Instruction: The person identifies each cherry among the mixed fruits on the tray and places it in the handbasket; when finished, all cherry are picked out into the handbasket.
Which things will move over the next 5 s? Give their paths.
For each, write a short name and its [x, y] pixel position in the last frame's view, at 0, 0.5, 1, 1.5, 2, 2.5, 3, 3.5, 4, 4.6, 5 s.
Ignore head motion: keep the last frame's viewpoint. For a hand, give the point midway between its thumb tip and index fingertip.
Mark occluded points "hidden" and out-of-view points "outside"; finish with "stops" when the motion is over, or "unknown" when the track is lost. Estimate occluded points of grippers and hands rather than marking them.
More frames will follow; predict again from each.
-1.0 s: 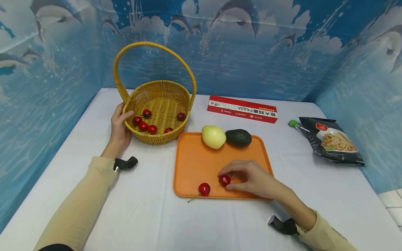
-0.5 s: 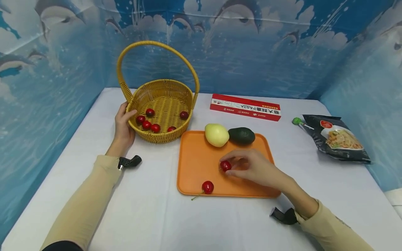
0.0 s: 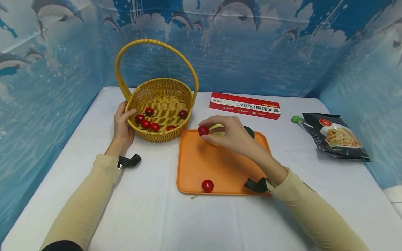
dark red cherry: [203, 130] [181, 114] [159, 110] stops
red cherry with long stem: [207, 185] [207, 185] [207, 185] [207, 185] [207, 185] [207, 185] [203, 182] [202, 176] [186, 139] [168, 117] [157, 116]
right hand: [207, 133] [188, 114] [198, 123] [211, 142] [213, 160] [209, 185] [208, 185] [206, 179] [190, 141] [176, 112] [189, 120]

